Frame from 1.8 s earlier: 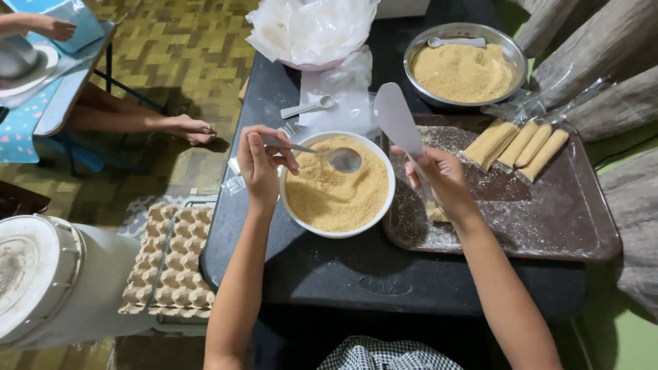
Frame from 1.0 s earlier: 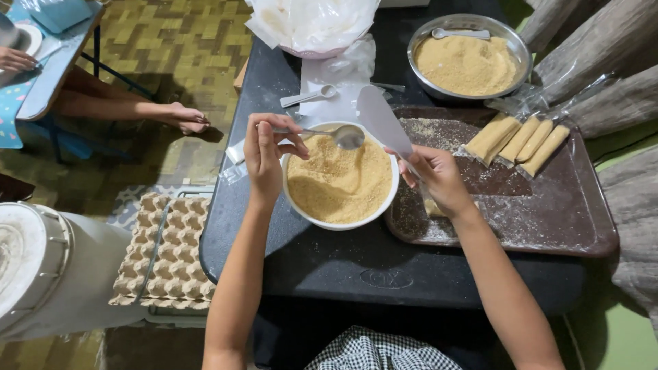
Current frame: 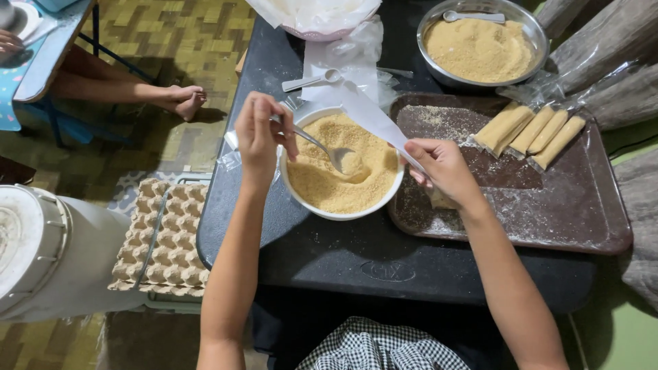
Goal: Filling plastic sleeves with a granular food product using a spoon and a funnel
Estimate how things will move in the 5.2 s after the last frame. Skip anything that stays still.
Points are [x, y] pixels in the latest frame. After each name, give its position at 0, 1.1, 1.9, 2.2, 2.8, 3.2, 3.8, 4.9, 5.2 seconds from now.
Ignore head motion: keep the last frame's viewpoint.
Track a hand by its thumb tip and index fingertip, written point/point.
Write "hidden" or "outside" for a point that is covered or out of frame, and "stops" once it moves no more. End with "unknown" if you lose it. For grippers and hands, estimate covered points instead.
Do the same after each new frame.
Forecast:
metal spoon: [316, 143] [318, 126] [300, 114] [291, 118] [295, 120] [294, 120] [298, 121] [312, 115] [276, 109]
white paper funnel: [377, 122] [373, 152] [378, 139] [396, 113] [405, 101] [409, 95] [426, 86] [376, 138] [408, 94]
left hand: [256, 101]/[278, 113] [230, 118]/[259, 114] [212, 107]/[235, 106] [203, 108]/[229, 109] [207, 106]/[232, 107] [209, 106]/[233, 107] [210, 106]/[236, 107] [211, 127]/[242, 117] [184, 119]/[209, 111]
right hand: [406, 145]/[396, 153] [392, 158]/[391, 182] [402, 152]/[391, 164] [423, 127]/[410, 143] [433, 131]/[417, 141] [432, 129]/[410, 131] [436, 126]/[418, 128] [406, 150]/[392, 150] [428, 128]/[410, 144]

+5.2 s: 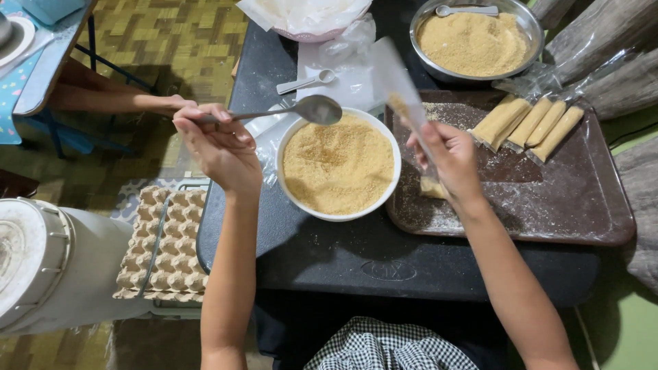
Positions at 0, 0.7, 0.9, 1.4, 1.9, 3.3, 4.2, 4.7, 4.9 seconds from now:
metal spoon: [268, 113] [303, 121] [311, 127] [312, 140] [308, 141] [306, 125] [303, 133] stops
white paper funnel: [401, 92] [442, 84] [490, 74] [595, 54] [409, 65] [366, 146] [384, 98] [392, 91] [396, 87]
clear plastic sleeve: [431, 184] [433, 182] [441, 178] [488, 160] [470, 185] [445, 200] [441, 186] [434, 184] [431, 182]
left hand: [176, 128]/[201, 118] [237, 122]/[267, 116] [265, 125]/[289, 125] [277, 120]/[297, 126] [256, 109]/[279, 118] [218, 125]/[246, 119] [212, 117]/[238, 116] stops
right hand: [422, 126]/[405, 143] [441, 131]/[420, 125] [472, 121]/[451, 113] [601, 57]/[567, 46] [451, 100]/[431, 103] [390, 152]/[380, 162] [414, 122]/[400, 139] stops

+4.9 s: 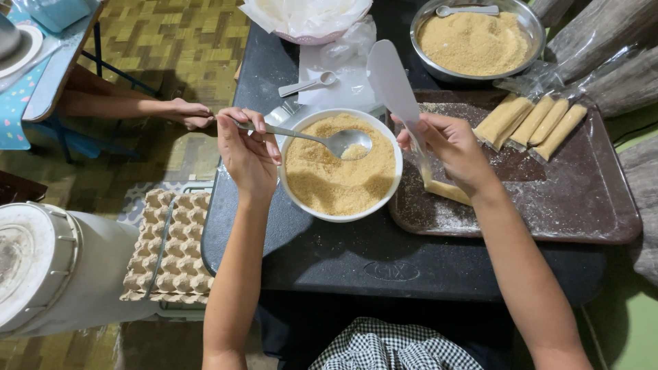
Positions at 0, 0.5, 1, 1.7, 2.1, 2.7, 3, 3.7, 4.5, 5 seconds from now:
metal spoon: [304, 136] [309, 136] [315, 126] [292, 120] [293, 119] [300, 119] [305, 120] [299, 143] [309, 147] [307, 147]
white paper funnel: [395, 88] [365, 145] [368, 143] [396, 90] [415, 80] [625, 16] [627, 2] [547, 36] [482, 105] [586, 69]
clear plastic sleeve: [431, 182] [432, 187] [432, 188] [429, 180] [426, 177] [507, 154] [527, 130] [525, 124] [513, 136] [524, 124]
left hand: [216, 121]/[241, 119] [221, 124]/[247, 120] [224, 134]/[251, 129] [206, 126]/[229, 121] [209, 124]/[232, 120] [222, 119]/[245, 119] [225, 118]/[248, 118] [238, 119]/[262, 127] [262, 108]/[287, 122] [254, 107]/[278, 115]
right hand: [414, 121]/[400, 144] [393, 151]/[387, 163] [390, 152]/[381, 161] [417, 126]/[404, 140] [431, 123]/[412, 135] [605, 53]/[587, 40] [635, 2]/[604, 20] [548, 60]/[556, 50] [514, 103]/[505, 88] [597, 70]/[588, 56]

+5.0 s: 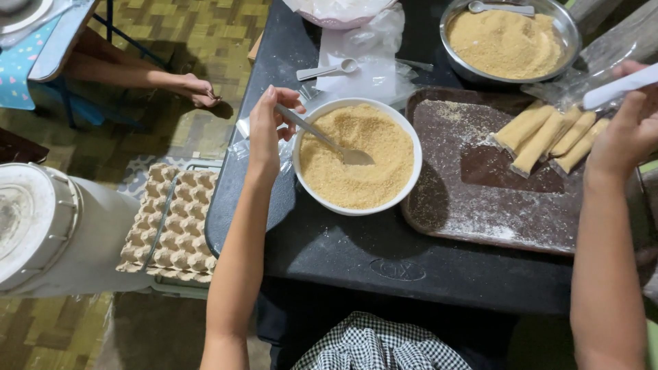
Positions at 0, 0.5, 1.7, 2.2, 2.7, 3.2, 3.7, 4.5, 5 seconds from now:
white paper funnel: [625, 84] [465, 93] [458, 98] [493, 85] [526, 77] [545, 73] [568, 70] [510, 81] [435, 56]
clear plastic sleeve: hidden hidden [284, 122] [392, 76] [473, 152] [480, 175] [501, 183] [490, 228] [482, 219]
left hand: [274, 89]/[297, 99] [228, 89]/[237, 94] [275, 108]/[273, 111] [341, 50]/[349, 41] [456, 193]/[463, 189] [455, 228]/[459, 231] [480, 270]/[481, 265] [503, 110]/[515, 102] [462, 88]/[460, 82]
right hand: [637, 86]/[629, 70] [480, 122]/[455, 125] [475, 124]/[454, 125] [482, 129]/[474, 141] [495, 118]/[477, 125] [500, 115]/[486, 116] [517, 107]/[504, 111] [460, 149]/[473, 148] [464, 151]/[466, 139]

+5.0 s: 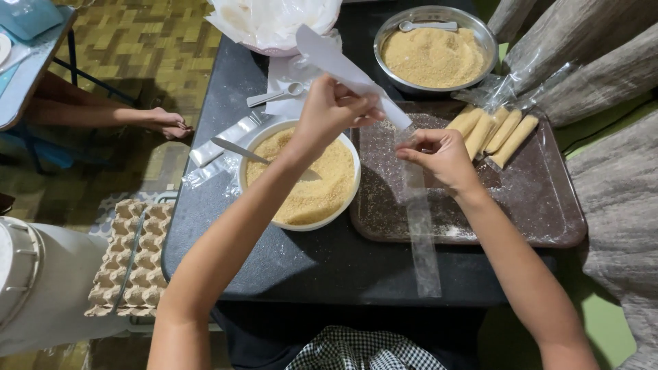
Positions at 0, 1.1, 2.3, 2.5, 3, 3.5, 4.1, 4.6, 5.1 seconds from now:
metal spoon: [262, 160] [262, 160] [262, 160] [262, 160] [262, 160] [272, 156] [274, 144] [244, 132] [250, 125]
white paper funnel: [350, 74] [353, 98] [367, 105] [368, 105] [381, 98] [372, 108] [364, 121] [332, 119] [329, 150]
clear plastic sleeve: [421, 218] [426, 210] [429, 214] [431, 212] [433, 225] [442, 220] [440, 222] [432, 206] [428, 214]
left hand: [377, 100]/[376, 95] [384, 113]/[383, 100] [385, 132]/[390, 115] [387, 135]/[394, 116] [317, 105]/[321, 82] [251, 131]/[249, 113] [254, 99]/[271, 96] [199, 89]/[218, 81] [193, 95]/[207, 82]
right hand: [396, 157]/[397, 145] [404, 136]/[402, 136] [394, 151]/[396, 160] [393, 151]/[392, 154] [398, 146]/[393, 161] [404, 138]/[392, 151] [392, 146]/[383, 158] [364, 135]/[360, 153] [355, 162]/[348, 163]

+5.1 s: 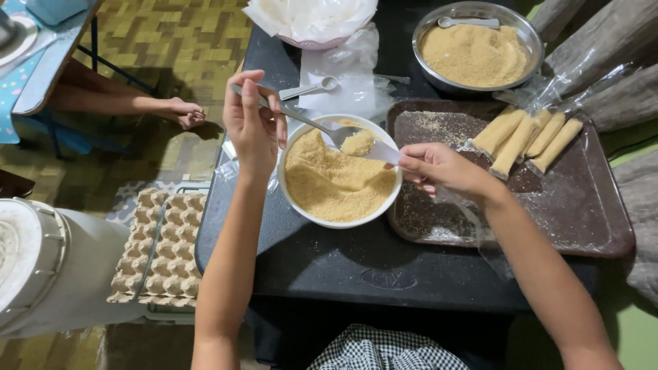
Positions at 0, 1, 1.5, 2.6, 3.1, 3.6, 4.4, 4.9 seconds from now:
metal spoon: [305, 120] [318, 118] [299, 110] [302, 114] [287, 116] [290, 122] [300, 144] [291, 141]
white paper funnel: [370, 148] [371, 147] [369, 143] [413, 88] [501, 54] [592, 74] [392, 124] [373, 145]
clear plastic sleeve: [474, 218] [473, 220] [469, 220] [448, 170] [458, 163] [496, 160] [470, 193] [468, 198]
left hand: [244, 88]/[258, 74] [255, 102]/[273, 89] [228, 91]/[242, 82] [245, 94]/[265, 88] [249, 97]/[266, 95] [265, 103]/[281, 105] [279, 94]/[293, 104] [249, 88]/[266, 99]
right hand: [399, 161]/[388, 162] [398, 156]/[386, 164] [400, 156]/[388, 164] [436, 122]/[416, 124] [475, 115]/[464, 106] [581, 84]/[556, 75] [425, 143]/[425, 164] [411, 168]/[397, 178]

